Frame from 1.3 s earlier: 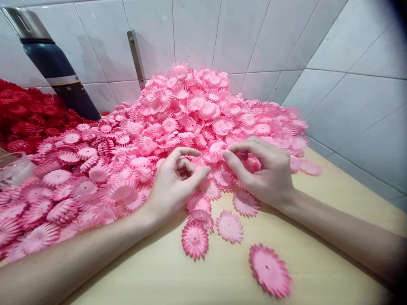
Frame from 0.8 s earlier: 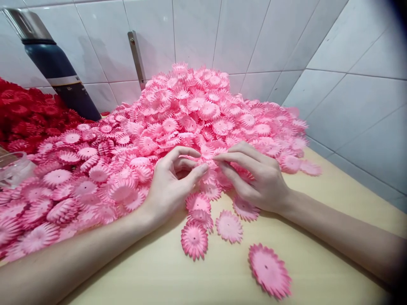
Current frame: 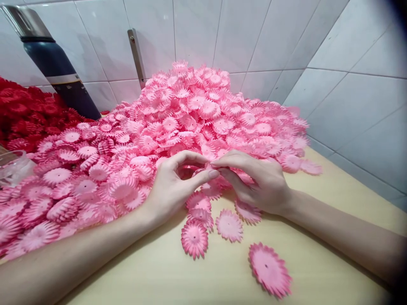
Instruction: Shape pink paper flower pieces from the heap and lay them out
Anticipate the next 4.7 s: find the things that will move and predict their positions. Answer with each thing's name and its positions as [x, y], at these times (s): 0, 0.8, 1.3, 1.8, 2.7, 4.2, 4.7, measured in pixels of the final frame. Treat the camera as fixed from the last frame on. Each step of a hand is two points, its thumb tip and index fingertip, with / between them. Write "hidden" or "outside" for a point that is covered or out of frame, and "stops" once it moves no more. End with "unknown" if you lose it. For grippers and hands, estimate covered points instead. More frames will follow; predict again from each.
pink paper flower stack: [211, 166] [211, 169] [212, 167] [213, 167] [212, 160] [202, 163] [211, 166]
left hand: [220, 175]/[212, 165] [214, 170]/[214, 172] [219, 172]/[214, 173] [215, 173]/[218, 177] [197, 156]/[196, 163] [201, 166]/[200, 156] [214, 167]/[212, 170]
right hand: [221, 173]/[212, 167] [221, 178]/[209, 169] [222, 179]/[210, 169] [220, 177]/[212, 162] [230, 170]/[228, 166] [226, 170]/[209, 170] [220, 174]/[212, 172]

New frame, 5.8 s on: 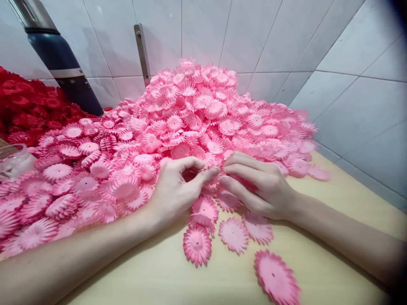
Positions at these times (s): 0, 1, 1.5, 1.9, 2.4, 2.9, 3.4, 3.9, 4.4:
pink paper flower stack: [216, 169] [222, 159] [218, 167] [218, 164] [217, 168] [214, 172] [214, 173] [215, 172] [218, 169]
left hand: [222, 173]/[213, 183] [218, 162]/[203, 177] [223, 177]/[220, 155] [224, 164]/[214, 150] [225, 177]/[220, 164] [221, 175]/[219, 170] [221, 177]/[221, 170] [221, 177]/[222, 173] [218, 172]/[213, 170]
right hand: [223, 180]/[219, 184] [235, 158]/[243, 166] [227, 181]/[226, 176] [228, 175]/[226, 179] [229, 178]/[224, 182] [225, 186]/[221, 180] [228, 179]/[220, 178] [230, 182]/[220, 174] [223, 183]/[221, 183]

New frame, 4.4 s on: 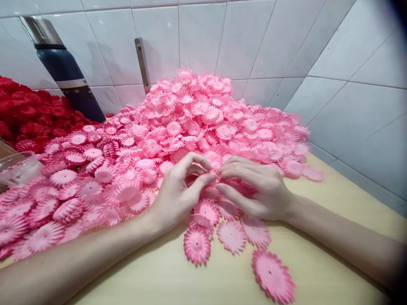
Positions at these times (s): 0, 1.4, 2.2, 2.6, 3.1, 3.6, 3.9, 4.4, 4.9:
pink paper flower stack: [216, 172] [220, 179] [220, 174] [222, 173] [217, 172] [220, 176] [221, 174] [220, 182] [218, 177]
left hand: [216, 175]/[211, 173] [217, 182]/[220, 180] [221, 183]/[226, 172] [222, 184]/[228, 176] [216, 178]/[219, 172] [217, 183]/[223, 178] [219, 185]/[228, 181] [219, 184]/[222, 186] [210, 178]/[216, 184]
right hand: [221, 185]/[219, 185] [215, 192]/[214, 176] [225, 176]/[225, 175] [226, 178]/[234, 185] [225, 176]/[221, 171] [227, 177]/[233, 184] [223, 180]/[235, 185] [218, 194]/[226, 189] [221, 184]/[224, 180]

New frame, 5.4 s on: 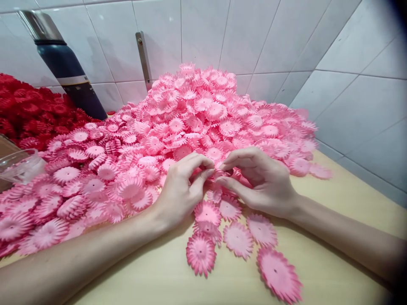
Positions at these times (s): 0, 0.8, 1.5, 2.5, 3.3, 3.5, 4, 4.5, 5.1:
pink paper flower stack: [218, 171] [213, 164] [212, 167] [216, 166] [220, 162] [216, 158] [217, 162] [216, 163] [220, 165]
left hand: [211, 171]/[217, 176] [208, 167]/[216, 169] [205, 164]/[208, 169] [208, 170]/[214, 176] [224, 172]/[214, 161] [221, 168]/[209, 152] [223, 172]/[217, 160] [222, 170]/[216, 161] [223, 169]/[218, 164]
right hand: [220, 183]/[223, 165] [218, 182]/[219, 163] [216, 178]/[222, 162] [220, 174]/[231, 165] [229, 168]/[230, 157] [227, 170]/[231, 159] [222, 175]/[222, 162] [222, 172]/[216, 164] [221, 178]/[228, 162]

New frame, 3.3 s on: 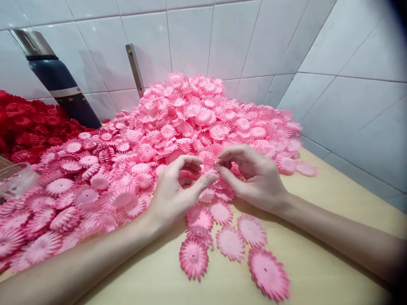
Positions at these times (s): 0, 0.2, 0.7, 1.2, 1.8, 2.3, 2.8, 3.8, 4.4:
pink paper flower stack: [211, 166] [206, 163] [208, 167] [207, 167] [211, 169] [208, 167] [213, 175] [210, 173] [210, 175]
left hand: [214, 176]/[205, 165] [211, 172]/[200, 157] [213, 176]/[208, 165] [212, 175]/[207, 166] [213, 173]/[209, 168] [207, 173]/[206, 166] [212, 181]/[215, 181] [208, 177]/[210, 184] [208, 176]/[208, 181]
right hand: [220, 172]/[219, 161] [218, 173]/[220, 164] [213, 179]/[212, 167] [213, 176]/[207, 168] [212, 182]/[218, 166] [212, 181]/[215, 165] [213, 177]/[227, 171] [214, 178]/[217, 170] [212, 181]/[216, 170]

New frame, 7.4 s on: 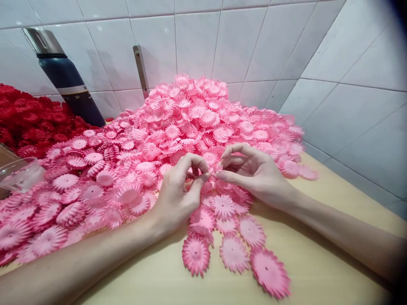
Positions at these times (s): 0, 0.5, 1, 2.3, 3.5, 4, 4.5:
pink paper flower stack: [213, 173] [216, 172] [212, 172] [222, 155] hidden hidden hidden
bright pink paper flower: [202, 219] [202, 219] [202, 219] [202, 219] [205, 194] [218, 158] [211, 158]
light pink paper flower: [224, 206] [224, 206] [224, 206] [224, 206] [230, 190] [234, 182] [235, 189]
left hand: [206, 174]/[208, 175] [211, 176]/[210, 173] [209, 175]/[206, 173] [204, 164]/[206, 168] [192, 162]/[192, 148] [218, 172]/[211, 164] [215, 169]/[204, 149]
right hand: [216, 181]/[224, 161] [219, 181]/[231, 166] [217, 184]/[227, 169] [228, 153]/[243, 150] [208, 198]/[207, 194] [219, 165]/[223, 161] [221, 167]/[214, 160]

